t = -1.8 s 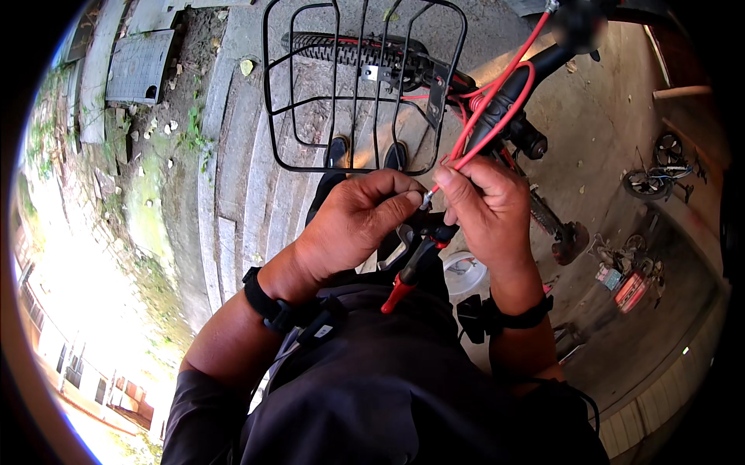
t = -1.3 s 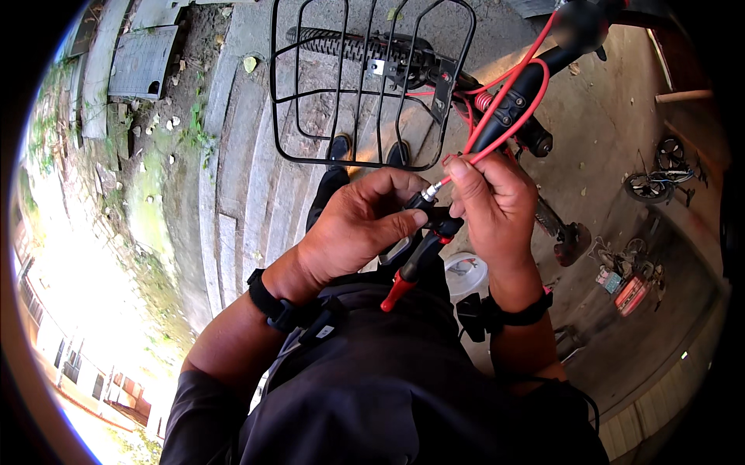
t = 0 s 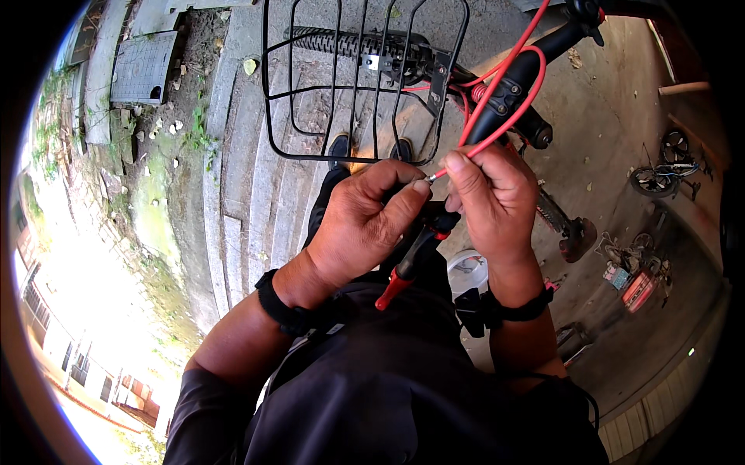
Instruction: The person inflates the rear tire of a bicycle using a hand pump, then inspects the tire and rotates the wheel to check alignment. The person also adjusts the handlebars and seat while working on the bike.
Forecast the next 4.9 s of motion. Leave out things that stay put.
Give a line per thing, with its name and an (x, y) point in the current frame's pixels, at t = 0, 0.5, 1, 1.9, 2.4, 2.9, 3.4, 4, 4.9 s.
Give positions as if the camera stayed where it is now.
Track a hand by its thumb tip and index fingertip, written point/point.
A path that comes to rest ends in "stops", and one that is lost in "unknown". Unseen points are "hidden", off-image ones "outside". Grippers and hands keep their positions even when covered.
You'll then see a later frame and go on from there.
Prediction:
left hand: (426, 203)/(418, 184) (417, 191)/(406, 172) (434, 200)/(410, 173) (430, 198)/(418, 186) (427, 196)/(422, 189) (429, 205)/(413, 188) (425, 206)/(417, 188) (426, 228)/(409, 191) (432, 280)/(379, 221)
right hand: (451, 154)/(448, 163) (454, 151)/(448, 159) (453, 152)/(448, 158) (454, 153)/(449, 162) (451, 154)/(448, 168) (452, 154)/(448, 166) (449, 156)/(447, 169) (448, 166)/(449, 180) (522, 168)/(523, 158)

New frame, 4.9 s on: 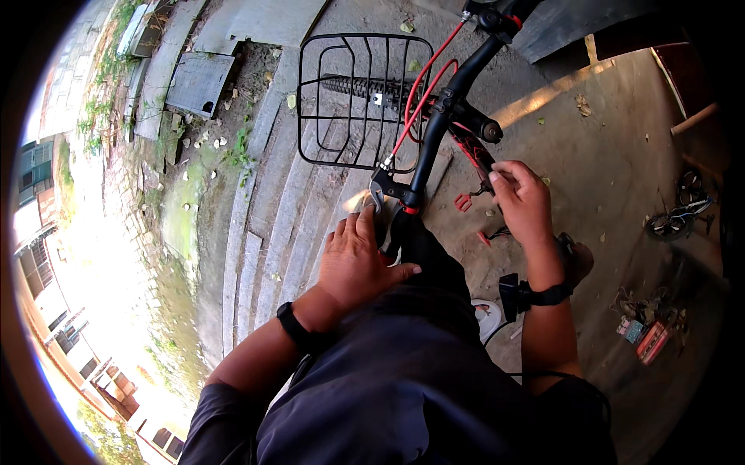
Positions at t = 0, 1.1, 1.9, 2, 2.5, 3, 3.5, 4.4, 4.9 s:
red and black bicycle: (468, 142) (490, 171) (504, 169) (505, 168) (507, 168) (533, 188) (539, 189) (521, 169) (492, 137)
left hand: (410, 267)/(368, 206) (368, 212)/(355, 169) (362, 141)/(356, 117) (363, 140)/(358, 118) (367, 127)/(356, 78) (355, 104)/(327, 75) (366, 64)/(352, 45) (326, 28)/(313, 8) unknown
right hand: (495, 175)/(497, 168) (551, 228)/(560, 221) (556, 234)/(565, 229) (556, 234)/(566, 229) (558, 233)/(566, 228) (561, 227)/(568, 228) (572, 217)/(576, 215) (564, 194)/(571, 194) (540, 153)/(551, 157)

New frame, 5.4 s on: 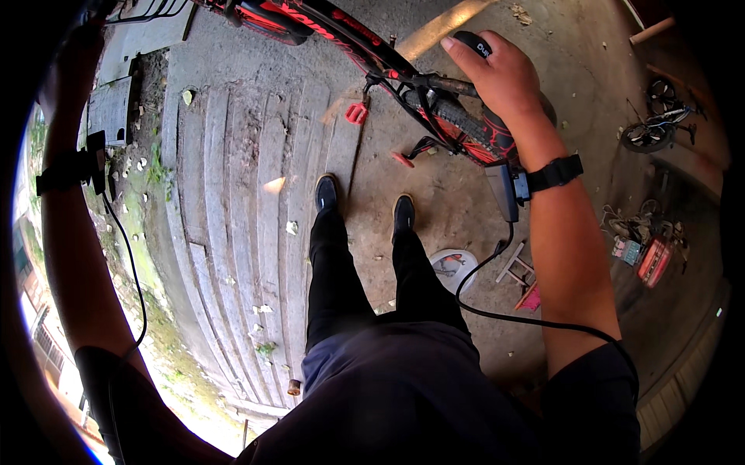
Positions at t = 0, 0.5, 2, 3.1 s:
red and black bicycle: (359, 41) (423, 69) (447, 89) (458, 91)
left hand: (96, 26)/(84, 37) (134, 22)/(123, 15) outside outside
right hand: (444, 46)/(466, 50) (521, 107)/(532, 110) (542, 121)/(551, 120) (540, 113)/(548, 113)

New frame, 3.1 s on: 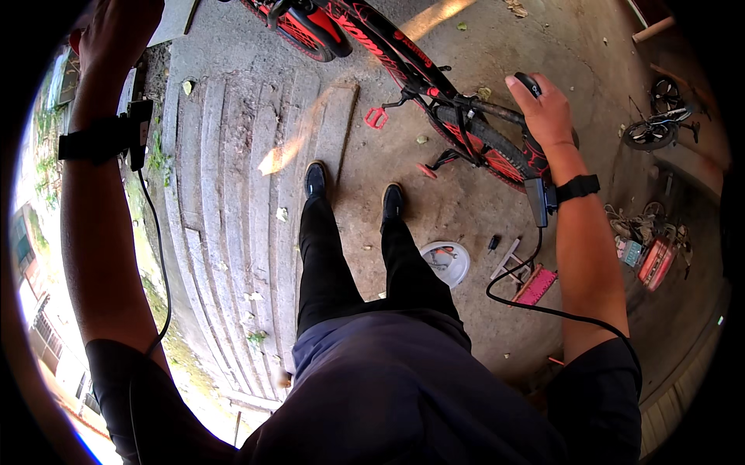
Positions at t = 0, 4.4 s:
red and black bicycle: (396, 52) (378, 58)
left hand: outside (119, 23)/(103, 16)
right hand: (506, 79)/(519, 83) (485, 85)/(503, 84)

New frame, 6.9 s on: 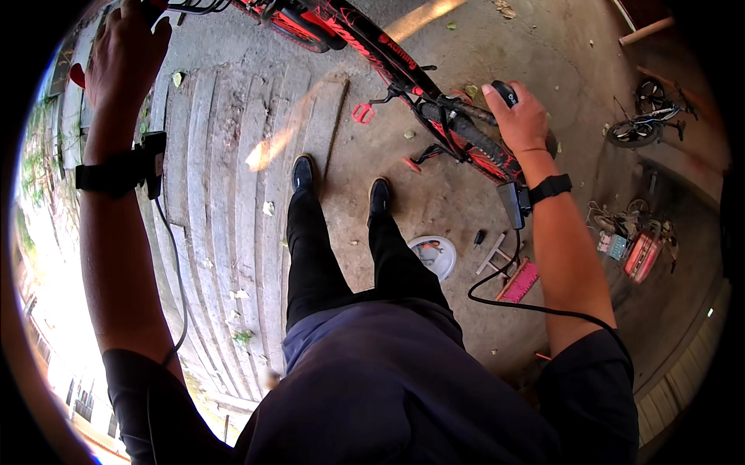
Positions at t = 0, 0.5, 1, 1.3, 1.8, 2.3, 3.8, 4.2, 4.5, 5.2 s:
red and black bicycle: (382, 56) (382, 54) (390, 51) (388, 48) (426, 43) (416, 57) (418, 56) (426, 57) (414, 52) (449, 77)
left hand: (158, 14)/outside (162, 16)/outside outside outside (147, 4)/outside (124, 38)/(111, 18) (133, 52)/(130, 16) (138, 41)/(138, 9) (123, 50)/(122, 21) (144, 40)/(148, 3)
right hand: (484, 88)/(502, 88) (488, 86)/(506, 88) (492, 80)/(510, 81) (493, 79)/(511, 77) (498, 137)/(542, 113) (484, 124)/(523, 99) (487, 114)/(529, 97) (496, 115)/(536, 99) (486, 111)/(529, 94) (507, 133)/(547, 120)

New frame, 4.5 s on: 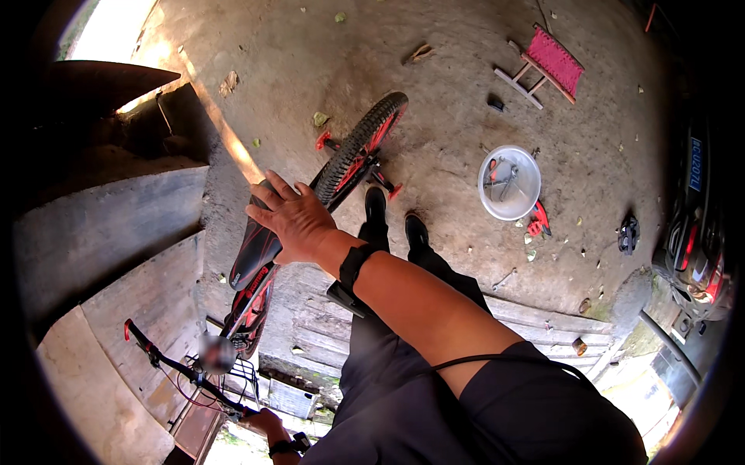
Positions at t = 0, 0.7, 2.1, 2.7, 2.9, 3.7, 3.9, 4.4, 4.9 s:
red and black bicycle: (263, 265) (274, 248) (273, 238) (259, 257) (257, 255) (254, 263) (260, 271) (265, 276) (259, 272)
left hand: (258, 413)/(241, 413) (255, 409)/(236, 406) (235, 402)/(216, 397) (240, 412)/(222, 406) (237, 411)/(221, 406) (246, 413)/(223, 411) (254, 414)/(232, 415) (255, 412)/(242, 415) (251, 406)/(242, 415)
right hand: (282, 259)/(253, 209) (296, 235)/(270, 181) (287, 224)/(261, 174) (274, 250)/(249, 201) (273, 247)/(248, 196) (282, 251)/(256, 203) (293, 262)/(265, 214) (300, 274)/(270, 222) (300, 267)/(273, 217)

